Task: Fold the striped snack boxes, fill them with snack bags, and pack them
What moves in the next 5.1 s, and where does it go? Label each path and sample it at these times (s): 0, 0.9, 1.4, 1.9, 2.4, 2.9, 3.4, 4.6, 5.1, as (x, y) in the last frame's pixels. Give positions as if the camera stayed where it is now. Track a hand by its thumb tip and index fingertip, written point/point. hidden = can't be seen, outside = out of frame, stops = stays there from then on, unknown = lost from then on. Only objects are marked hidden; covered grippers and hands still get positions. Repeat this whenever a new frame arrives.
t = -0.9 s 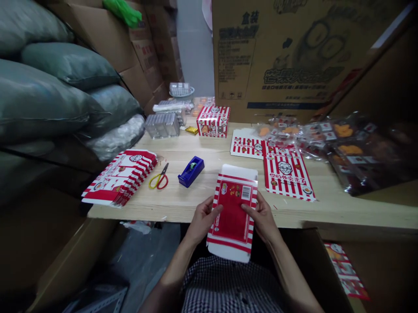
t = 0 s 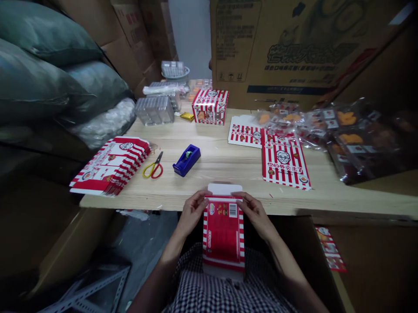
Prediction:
red-and-white striped snack box: (224, 230) (224, 237) (224, 236) (225, 241) (225, 241) (228, 240) (229, 242) (226, 199) (231, 213)
left hand: (209, 200)/(211, 196) (210, 202)/(211, 205) (211, 201)/(213, 192) (212, 203)/(216, 196) (213, 203)/(218, 200) (220, 200)/(222, 198) (221, 202)/(223, 204) (218, 190)/(221, 181) (182, 164)/(178, 168)
right hand: (239, 202)/(233, 194) (236, 203)/(235, 203) (236, 201)/(232, 193) (236, 204)/(232, 197) (236, 202)/(229, 201) (236, 201)/(231, 198) (238, 204)/(231, 202) (245, 198)/(237, 192) (255, 203)/(253, 192)

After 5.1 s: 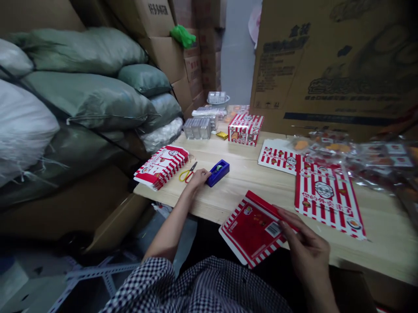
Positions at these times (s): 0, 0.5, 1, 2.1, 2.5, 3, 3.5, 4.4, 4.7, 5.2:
red-and-white striped snack box: (255, 229) (248, 233) (260, 203) (246, 213) (243, 205) (246, 201) (249, 196) (243, 205) (246, 212) (247, 217)
clear plastic snack bag: (306, 146) (306, 146) (306, 146) (306, 146) (306, 146) (308, 143) (277, 162) (194, 212) (201, 209) (208, 210)
left hand: (213, 174)/(208, 177) (208, 176)/(205, 181) (231, 195)/(232, 189) (251, 198)/(253, 200) (246, 190)/(245, 183) unknown
right hand: (281, 225)/(281, 214) (275, 226)/(275, 215) (267, 219)/(262, 207) (274, 214)/(276, 208) (348, 187)/(348, 185) (298, 149)/(301, 145) unknown

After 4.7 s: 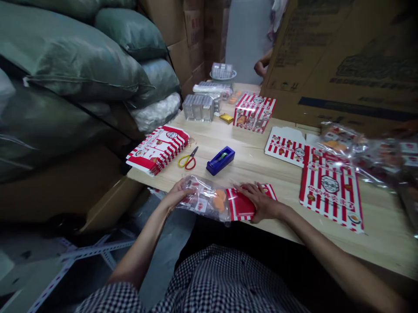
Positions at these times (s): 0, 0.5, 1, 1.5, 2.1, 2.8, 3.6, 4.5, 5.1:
red-and-white striped snack box: (250, 203) (251, 208) (250, 209) (245, 202) (272, 197) (271, 197) (273, 199) (251, 255) (251, 249)
clear plastic snack bag: (204, 199) (211, 200) (213, 199) (229, 181) (276, 194) hidden hidden hidden hidden
left hand: (198, 190)/(195, 180) (207, 193)/(202, 182) (207, 190)/(202, 178) (233, 195)/(237, 179) (264, 200)/(267, 191) (264, 186)/(263, 188) (260, 185)/(265, 182) (241, 216)/(246, 209) (245, 215)/(250, 211)
right hand: (253, 222)/(236, 186) (246, 226)/(238, 192) (243, 225)/(239, 192) (232, 214)/(247, 185) (289, 205)/(302, 188) (292, 197)/(293, 193) (307, 197)/(293, 187) (282, 247)/(278, 229) (270, 225)/(263, 215)

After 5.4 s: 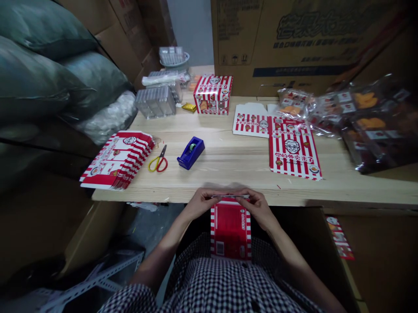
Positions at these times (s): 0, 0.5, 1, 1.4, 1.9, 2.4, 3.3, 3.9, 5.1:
left hand: (223, 199)/(228, 194) (220, 203)/(222, 197) (219, 201)/(223, 197) (219, 203)/(225, 199) (220, 199)/(226, 193) (216, 205)/(225, 202) (223, 200)/(227, 198) (221, 206)/(228, 204) (219, 207)/(225, 198)
right hand: (238, 198)/(235, 195) (231, 201)/(233, 197) (237, 200)/(237, 196) (237, 200)/(234, 195) (240, 198)/(234, 195) (241, 206)/(232, 204) (234, 200)/(233, 198) (239, 203)/(233, 200) (245, 209)/(236, 202)

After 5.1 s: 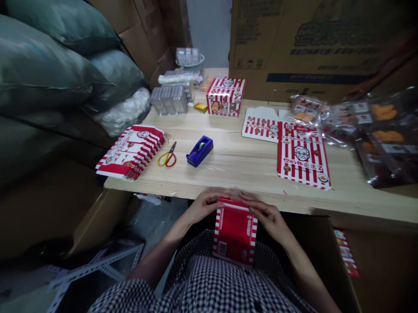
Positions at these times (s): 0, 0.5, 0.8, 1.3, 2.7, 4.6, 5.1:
red-and-white striped snack box: (235, 232) (238, 198) (243, 181) (236, 186) (230, 183) hidden hidden
left hand: (226, 205)/(231, 197) (206, 166)/(204, 155) (195, 153)/(192, 157) (191, 157)/(187, 161) (225, 180)/(212, 165) (201, 159)/(200, 140) (151, 147)/(144, 147)
right hand: (251, 209)/(242, 201) (257, 191)/(251, 183) (261, 186)/(257, 179) (246, 196)/(239, 189) (241, 191)/(232, 182) unknown

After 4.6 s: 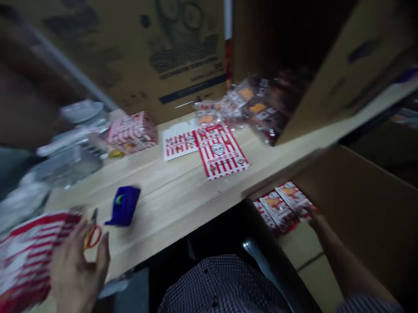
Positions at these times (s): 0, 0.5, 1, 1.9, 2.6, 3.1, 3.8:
red-and-white striped snack box: (29, 252) (28, 264) (75, 242) (185, 225) (187, 237) (189, 238) (187, 246)
left hand: (93, 234)/(73, 218) (35, 253)/(25, 259) (11, 287)/(19, 264) (154, 249)/(150, 228) (154, 248)/(158, 229) (151, 252)/(159, 228) (142, 239)/(139, 223)

